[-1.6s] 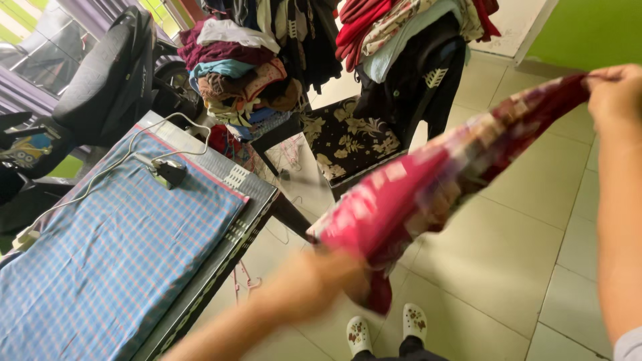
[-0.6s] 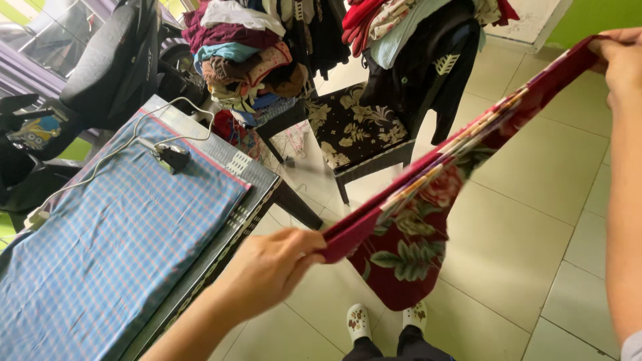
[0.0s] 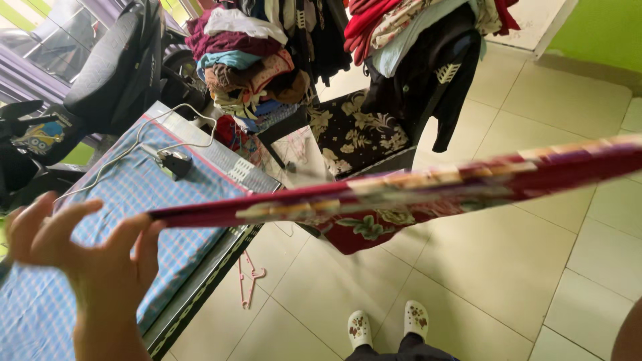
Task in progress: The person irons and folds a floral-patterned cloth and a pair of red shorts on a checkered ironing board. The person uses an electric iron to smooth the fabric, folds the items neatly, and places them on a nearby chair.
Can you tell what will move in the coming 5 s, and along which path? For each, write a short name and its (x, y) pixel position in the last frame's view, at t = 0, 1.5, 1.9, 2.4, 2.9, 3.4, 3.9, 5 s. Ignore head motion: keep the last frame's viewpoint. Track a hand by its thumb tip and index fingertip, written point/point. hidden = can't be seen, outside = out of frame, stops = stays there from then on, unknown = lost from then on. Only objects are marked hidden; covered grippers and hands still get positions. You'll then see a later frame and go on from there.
dark red floral cloth: (391, 201) (365, 232) (370, 230) (394, 216) (401, 200) (398, 197) (396, 174) (390, 209)
left hand: (156, 226)/(140, 236) (358, 167)/(406, 138) (355, 177)/(403, 150) (367, 177)/(393, 152) (364, 171)/(367, 163) (349, 176)/(366, 161) (316, 116)/(308, 110) (388, 153)/(392, 133)
right hand: (580, 70)/(580, 59) (409, 172)/(409, 165) (406, 166)/(410, 138) (417, 158)/(415, 150) (422, 143)/(421, 137) (451, 135)/(449, 126) (519, 84)/(524, 75) (397, 135)/(401, 129)

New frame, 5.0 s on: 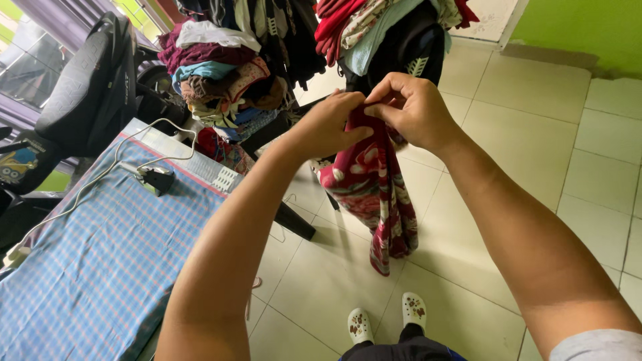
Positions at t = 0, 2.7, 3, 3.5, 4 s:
dark red floral cloth: (369, 180) outside outside outside (109, 301)
left hand: (362, 128)/(364, 109) outside outside outside outside
right hand: (367, 108)/(370, 102) (240, 248)/(239, 252) (167, 194)/(164, 197) (86, 228)/(92, 222) (157, 281)/(159, 280)

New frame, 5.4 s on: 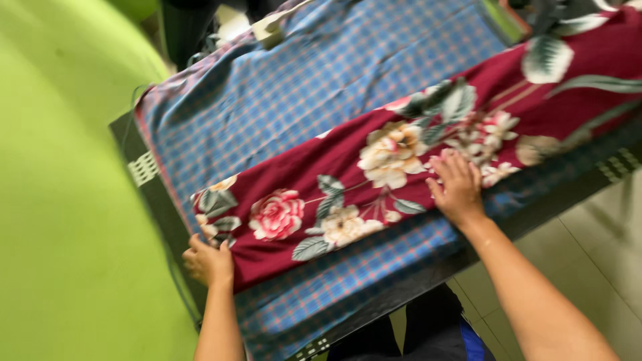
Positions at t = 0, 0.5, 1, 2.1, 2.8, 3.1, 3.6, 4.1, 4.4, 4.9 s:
dark red floral cloth: (421, 150) (409, 145) (426, 132) (417, 146) (419, 145) (426, 144) (437, 145) (422, 145) stops
black electric iron with white cord: (527, 18) (527, 18) (527, 18) (527, 18) (527, 18) (527, 18) (527, 18) outside outside (400, 165)
left hand: (225, 243)/(196, 238) (436, 176)/(432, 171) (502, 159)/(507, 121) (562, 126)/(567, 113) (555, 146)/(561, 138) (572, 131)/(569, 126) (523, 122)/(504, 97) (528, 122)/(507, 97) (510, 123)/(482, 105) (331, 218)/(303, 212)
right hand: (429, 179)/(431, 159) (606, 96)/(610, 98) outside (613, 88)/(601, 95) outside outside outside outside outside (397, 179)/(403, 161)

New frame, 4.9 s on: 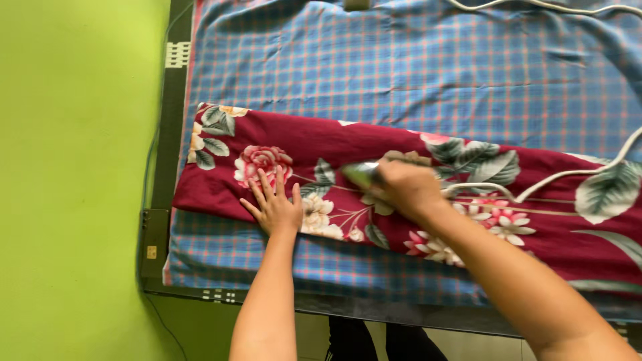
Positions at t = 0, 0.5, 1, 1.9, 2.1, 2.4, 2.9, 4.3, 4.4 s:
black electric iron with white cord: (386, 180) (329, 162) (214, 119) (267, 166) (299, 186) (312, 151) (318, 123) (243, 160) (262, 182)
left hand: (298, 186)/(278, 164) (236, 181)/(213, 164) (227, 181)/(195, 173) (221, 177)/(198, 164) (223, 181)/(199, 167) (265, 161)/(252, 136) (263, 162)/(251, 139) (202, 174)/(184, 159) (200, 173)/(183, 158)
right hand: (371, 186)/(387, 175) (326, 174)/(334, 160) (202, 124)/(207, 104) (257, 180)/(265, 162) (295, 207)/(293, 187) (305, 150)/(321, 138) (326, 133)/(322, 102) (236, 165)/(241, 156) (256, 193)/(258, 181)

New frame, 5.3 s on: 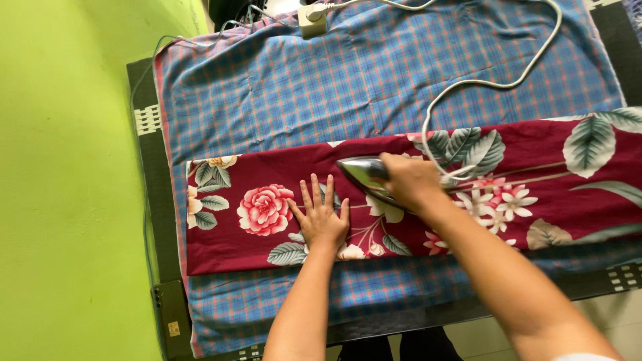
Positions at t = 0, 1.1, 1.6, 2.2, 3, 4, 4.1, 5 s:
dark red floral cloth: (446, 191) (446, 191) (446, 191) (446, 191) (446, 191) (423, 197) (435, 194) (358, 211)
black electric iron with white cord: (381, 178) outside outside (573, 138) (605, 64) (639, 72) stops
left hand: (347, 200)/(328, 174) (435, 190)/(415, 169) (536, 189)/(526, 160) (542, 189)/(515, 160) (537, 194)/(518, 163) (593, 203)/(575, 177) (595, 205)/(573, 177) (477, 256)/(472, 247)
right hand: (375, 179)/(385, 163) outside outside (575, 140)/(594, 122) (631, 71)/outside outside outside (506, 204)/(487, 194)

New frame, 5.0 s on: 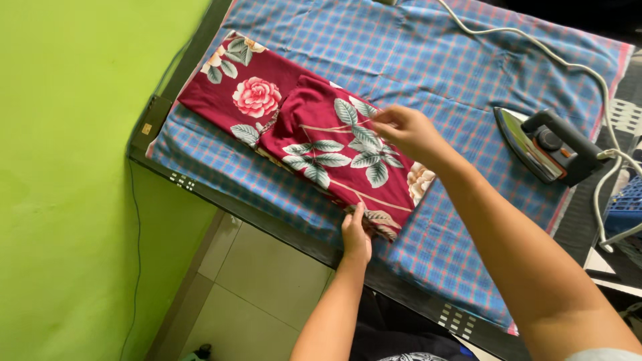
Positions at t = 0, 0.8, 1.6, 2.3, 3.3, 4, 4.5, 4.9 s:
dark red floral cloth: (313, 135) (333, 138) (321, 139) (333, 136) (329, 132) (330, 122) (336, 123) (328, 113)
black electric iron with white cord: (547, 146) (547, 146) (490, 131) (321, 106) (410, 193) (462, 130) (498, 130) (498, 130)
left hand: (357, 205)/(361, 203) (375, 208)/(376, 213) (292, 147)/(295, 152) (280, 141)/(278, 148) (275, 137)/(274, 145) (374, 137)/(370, 114) (379, 149)/(375, 127) (383, 130)/(380, 106)
right hand: (373, 126)/(370, 119) (427, 176)/(436, 166) (481, 122)/(494, 112) (315, 120)/(313, 105) (411, 206)/(403, 193) (456, 111)/(472, 105) (439, 171)/(454, 174) (420, 150)/(419, 155)

